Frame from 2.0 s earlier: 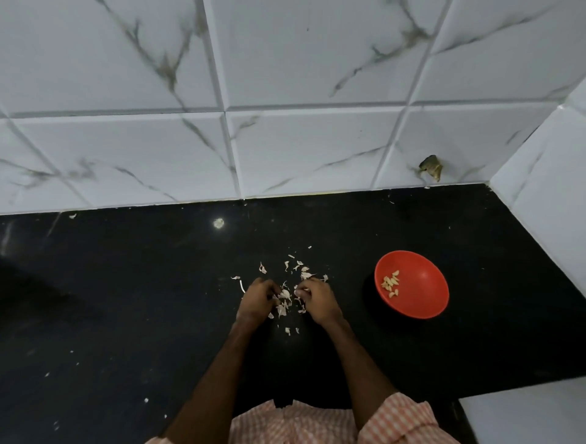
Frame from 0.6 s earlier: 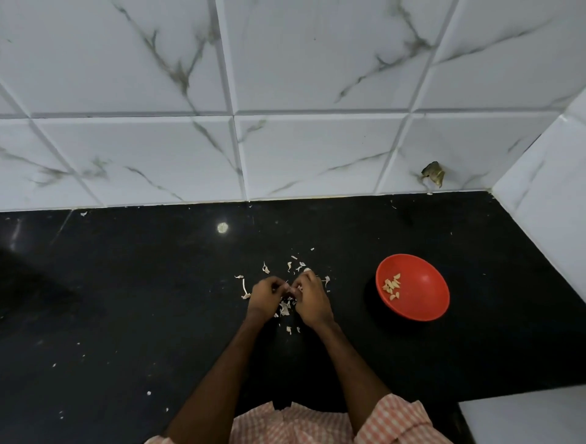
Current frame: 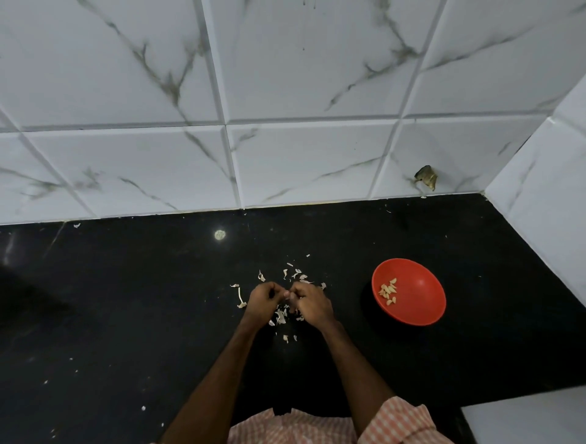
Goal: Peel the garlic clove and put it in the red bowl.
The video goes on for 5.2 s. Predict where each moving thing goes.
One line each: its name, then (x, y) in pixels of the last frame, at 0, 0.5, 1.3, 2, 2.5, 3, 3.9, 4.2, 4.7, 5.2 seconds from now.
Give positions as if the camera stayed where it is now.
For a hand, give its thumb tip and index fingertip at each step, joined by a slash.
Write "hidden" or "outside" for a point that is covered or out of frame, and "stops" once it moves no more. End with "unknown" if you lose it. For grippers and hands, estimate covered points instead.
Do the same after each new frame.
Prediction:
garlic clove: (288, 293) (288, 283) (295, 280) (293, 279) (290, 277) (290, 270) (294, 259) (294, 262) (298, 265) (298, 260)
left hand: (286, 294)/(285, 297) (287, 285)/(288, 286) (284, 286)/(288, 288) (286, 277)/(288, 281) (286, 277)/(287, 286) (286, 271)/(290, 281) (289, 256)/(291, 276) (289, 261)/(293, 279) (294, 264)/(294, 271) (287, 258)/(296, 270)
right hand: (290, 295)/(290, 301) (294, 285)/(292, 291) (302, 284)/(298, 291) (298, 284)/(295, 286) (294, 279)/(294, 281) (292, 272)/(291, 280) (297, 262)/(294, 273) (296, 262)/(296, 274) (302, 267)/(299, 270) (291, 254)/(293, 270)

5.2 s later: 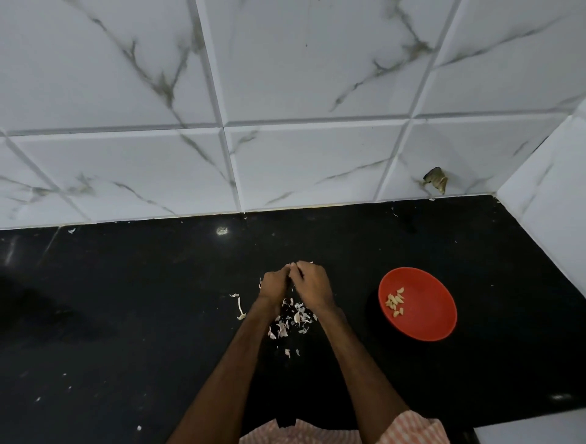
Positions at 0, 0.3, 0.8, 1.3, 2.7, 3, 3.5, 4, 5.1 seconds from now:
garlic clove: (300, 271) (299, 268) (302, 273) (299, 272) (304, 264) (301, 261) (295, 255) (299, 261) (295, 255)
left hand: (289, 268)/(298, 281) (295, 266)/(297, 279) (305, 278)/(298, 279) (300, 273)/(299, 282) (300, 267)/(304, 278) (296, 265)/(299, 276) (293, 264)/(297, 274) (293, 255)/(293, 275) (293, 258)/(297, 272)
right hand: (293, 264)/(295, 281) (302, 263)/(300, 278) (304, 263)/(303, 271) (302, 267)/(300, 270) (305, 259)/(302, 264) (301, 259)/(302, 259) (298, 257)/(296, 257) (303, 257)/(303, 259) (299, 251)/(301, 267)

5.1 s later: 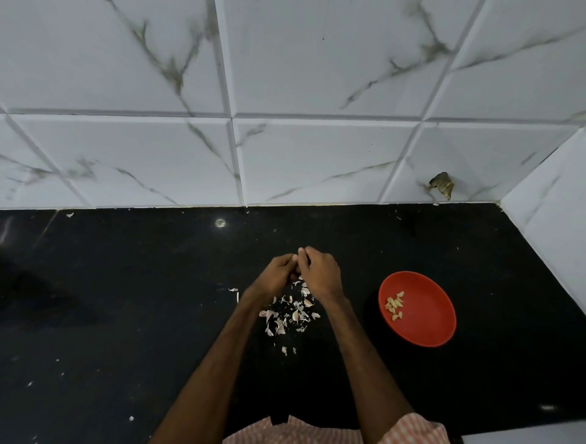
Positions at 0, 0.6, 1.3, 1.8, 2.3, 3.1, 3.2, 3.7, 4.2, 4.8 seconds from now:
left hand: (295, 256)/(299, 271) (288, 247)/(285, 265) (291, 245)/(289, 264) (289, 246)/(291, 264) (291, 244)/(291, 262) (286, 247)/(286, 262) (286, 246)/(285, 262) (296, 252)/(297, 269) (290, 250)/(292, 267) (296, 255)/(294, 271)
right hand: (302, 250)/(303, 266) (291, 243)/(292, 261) (300, 246)/(301, 259) (295, 247)/(297, 250) (299, 247)/(297, 245) (297, 248)/(295, 247) (296, 248)/(295, 248) (303, 245)/(298, 255) (297, 251)/(296, 247) (300, 248)/(297, 267)

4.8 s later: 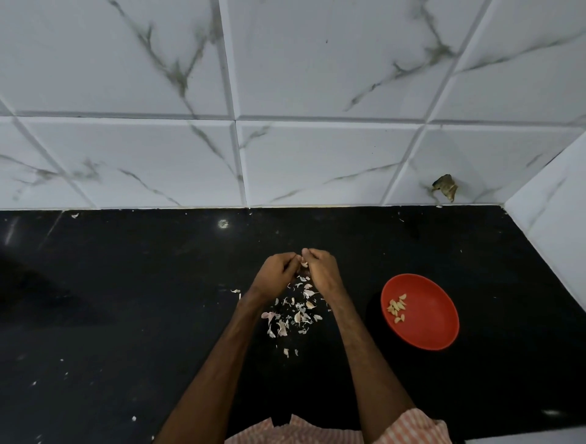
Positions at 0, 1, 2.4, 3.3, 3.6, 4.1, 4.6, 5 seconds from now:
garlic clove: (303, 262) (295, 250) (303, 254) (300, 253) (299, 252) (301, 256) (297, 258) (295, 261)
left hand: (299, 257)/(297, 273) (290, 250)/(288, 264) (294, 270)/(288, 282) (300, 259)/(297, 258) (299, 259)/(296, 258) (299, 259)/(300, 255) (292, 260)/(297, 256) (285, 263)/(295, 258)
right hand: (302, 250)/(300, 269) (298, 250)/(297, 247) (308, 255)/(306, 249) (304, 256)/(303, 249) (304, 256)/(302, 248) (305, 256)/(305, 248) (300, 258)/(301, 247) (302, 261)/(297, 255)

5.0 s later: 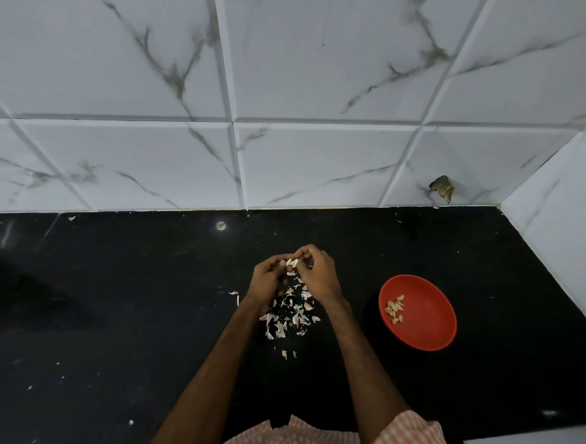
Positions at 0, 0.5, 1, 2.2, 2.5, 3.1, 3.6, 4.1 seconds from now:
garlic clove: (293, 263) (280, 271) (296, 282) hidden hidden (288, 298) hidden hidden
left hand: (283, 264)/(293, 259) (282, 275)/(277, 276) (295, 288)/(293, 281) (300, 319)/(296, 310) (292, 314)/(291, 311) (286, 302)/(283, 300) (281, 303)/(281, 302) (284, 296)/(286, 295)
right hand: (300, 263)/(295, 257) (303, 283)/(301, 280) (297, 285)/(297, 284) (319, 320)/(321, 307) (303, 324)/(302, 308) (301, 295)/(296, 290) (295, 280)/(289, 268) (294, 285)/(290, 282)

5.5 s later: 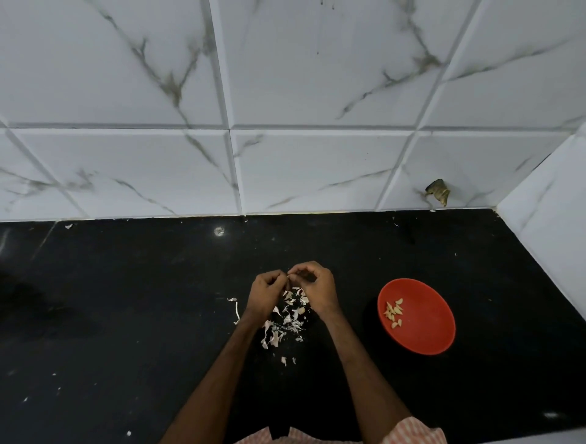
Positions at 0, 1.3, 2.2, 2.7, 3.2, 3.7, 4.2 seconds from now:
garlic clove: (288, 276) (291, 274) (284, 276) (328, 276) (409, 313) hidden hidden
left hand: (285, 279)/(287, 290) (288, 274)/(289, 279) (288, 281)/(284, 274) (323, 278)/(326, 270) (368, 281)/(375, 277) (294, 296)/(301, 295) (267, 323)/(273, 317)
right hand: (292, 280)/(291, 273) (294, 270)/(296, 271) (300, 277)/(301, 275) (346, 269)/(320, 269) (431, 296)/(399, 285) (367, 287)/(367, 274) (322, 318)/(310, 311)

